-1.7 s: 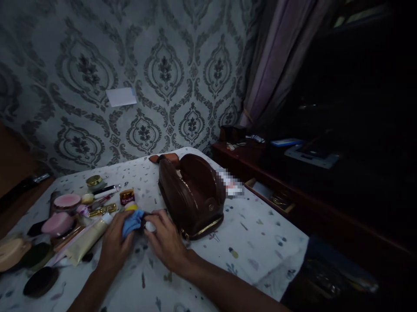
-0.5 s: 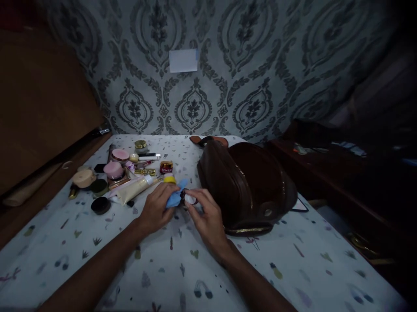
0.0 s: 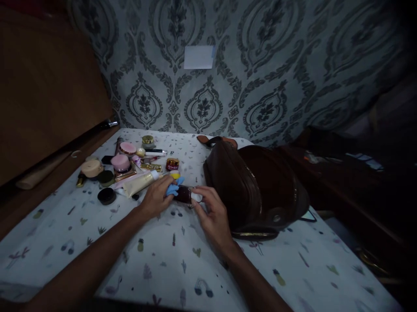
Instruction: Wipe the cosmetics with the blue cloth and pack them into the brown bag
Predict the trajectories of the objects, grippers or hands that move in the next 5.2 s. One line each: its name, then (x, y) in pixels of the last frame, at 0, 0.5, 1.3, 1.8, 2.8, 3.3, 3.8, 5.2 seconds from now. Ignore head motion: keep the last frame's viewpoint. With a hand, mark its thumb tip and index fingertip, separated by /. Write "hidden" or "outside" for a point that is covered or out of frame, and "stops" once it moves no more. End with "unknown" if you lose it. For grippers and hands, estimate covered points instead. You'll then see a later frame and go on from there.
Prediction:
blue cloth: (173, 188) (179, 199) (173, 196) (170, 196) (178, 199) (175, 211) (177, 207) (242, 196)
dark bottle with white cap: (187, 195) (189, 199) (185, 199) (181, 203) (188, 196) (190, 204) (198, 202) hidden
brown leather bag: (254, 187) (254, 187) (254, 187) (254, 187) (254, 187) (254, 187) (254, 187) (263, 201)
left hand: (169, 193)/(175, 190) (176, 199)/(187, 191) (171, 198)/(180, 197) (169, 202)/(179, 201) (187, 210)/(185, 197) (181, 222)/(183, 207) (183, 203)/(186, 196) (221, 191)/(259, 187)
right hand: (194, 199)/(190, 191) (191, 202)/(190, 194) (193, 200)/(190, 190) (192, 202)/(188, 191) (194, 198)/(194, 189) (194, 201)/(192, 193) (193, 201)/(198, 192) (260, 159)/(255, 156)

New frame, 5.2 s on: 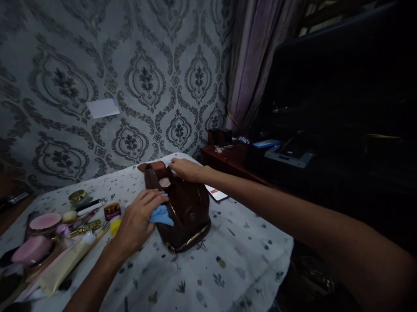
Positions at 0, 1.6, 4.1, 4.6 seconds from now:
blue cloth: (161, 216) (172, 185) stops
left hand: (144, 221)/(169, 201) (167, 180)/(167, 179) (168, 186)/(166, 182) (168, 188)/(166, 183)
right hand: (174, 174)/(171, 173) (171, 174)/(167, 171) (166, 179)/(167, 175) unknown

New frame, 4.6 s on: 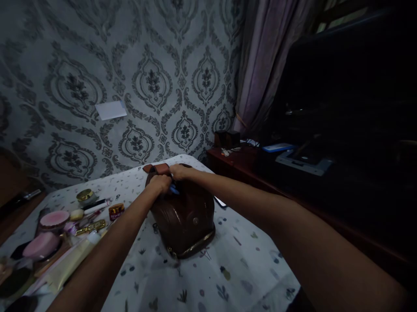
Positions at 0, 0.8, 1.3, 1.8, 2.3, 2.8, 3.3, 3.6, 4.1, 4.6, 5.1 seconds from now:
blue cloth: (173, 188) (140, 180) (108, 225) (114, 230) (116, 234) (101, 229) (128, 239) (121, 235) (124, 238) (124, 238) (129, 239)
red jar with gold lid: (117, 211) (117, 211) (117, 211) (117, 211) (118, 209) (121, 233) (129, 252) (128, 246) (131, 244) (132, 242) (134, 242)
small yellow jar: hidden (120, 228) (120, 228) (120, 233) (115, 230) (110, 228) (106, 226) stops
left hand: (172, 191)/(170, 186) (133, 176)/(141, 168) (101, 228)/(111, 214) (108, 236)/(118, 225) (107, 236)/(118, 227) (90, 236)/(102, 220) (130, 240)/(135, 235) (125, 235)/(127, 239) (127, 241)/(128, 231) (128, 240)/(124, 237) (126, 237)/(134, 225)

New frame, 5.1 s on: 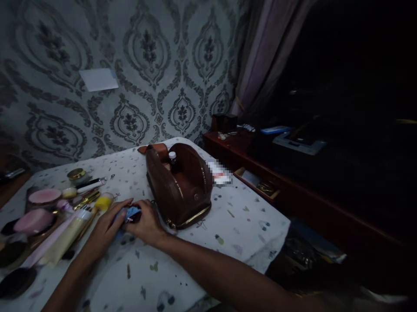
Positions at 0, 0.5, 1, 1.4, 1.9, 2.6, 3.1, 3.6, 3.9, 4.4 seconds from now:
blue cloth: (129, 213) (121, 215) (109, 222) (110, 224) (115, 215) (117, 219) (112, 219) (108, 216) (109, 212) (110, 216)
red jar with gold lid: (134, 216) (124, 222) (114, 223) (121, 213) (120, 210) (121, 213) (118, 209) (113, 215) (111, 216) (120, 211)
left hand: (126, 210)/(133, 201) (120, 207)/(126, 207) (114, 209)/(118, 205) (118, 209)/(126, 202) (118, 211)/(125, 202) (118, 224)/(129, 204) (116, 211)/(125, 201) (112, 203)/(109, 199) (113, 216)/(111, 196) (113, 210)/(119, 194)
right hand: (123, 226)/(130, 208) (124, 228)/(124, 216) (118, 233)/(119, 213) (119, 222)/(128, 204) (122, 212)/(126, 207) (129, 200)/(124, 212) (128, 201)/(123, 207) (119, 216)/(123, 206) (119, 216)/(123, 205) (119, 219)/(127, 199)

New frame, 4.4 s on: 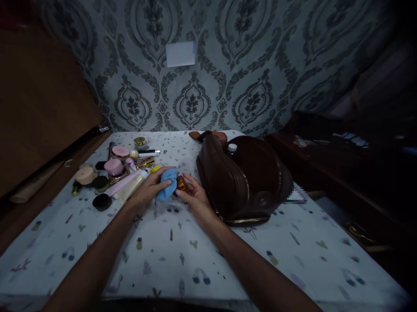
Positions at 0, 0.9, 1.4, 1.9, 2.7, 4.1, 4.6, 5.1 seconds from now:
blue cloth: (167, 185) (168, 185) (175, 182) (171, 183) (170, 178) (166, 185) (174, 199) (207, 185)
red jar with gold lid: (183, 185) (178, 188) (186, 186) (180, 187) (183, 180) (186, 184) (212, 182) (269, 161)
left hand: (172, 181)/(176, 168) (173, 178)/(178, 173) (180, 189)/(180, 170) (176, 179)/(176, 175) (176, 176)/(177, 172) (176, 176)/(171, 171) (178, 176)/(177, 176) (217, 174)/(212, 175)
right hand: (177, 190)/(182, 175) (175, 190)/(178, 186) (185, 182)/(182, 186) (182, 185)/(181, 187) (184, 183)/(189, 179) (177, 194)/(189, 174) (196, 191)/(210, 164) (256, 172)/(270, 145)

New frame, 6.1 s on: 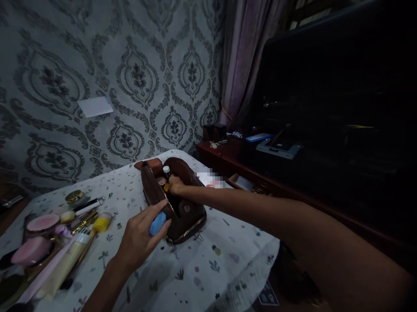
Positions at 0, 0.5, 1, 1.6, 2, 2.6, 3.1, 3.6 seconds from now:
blue cloth: (158, 224) (159, 224) (159, 225) (157, 229) (133, 242) (115, 228) (117, 232) (117, 231)
left hand: (167, 221)/(169, 201) (168, 221)/(169, 201) (167, 222)/(168, 201) (163, 227)/(164, 207) (133, 236)/(141, 222) (115, 228)/(115, 223) (120, 227)/(120, 227) (122, 226)/(123, 224)

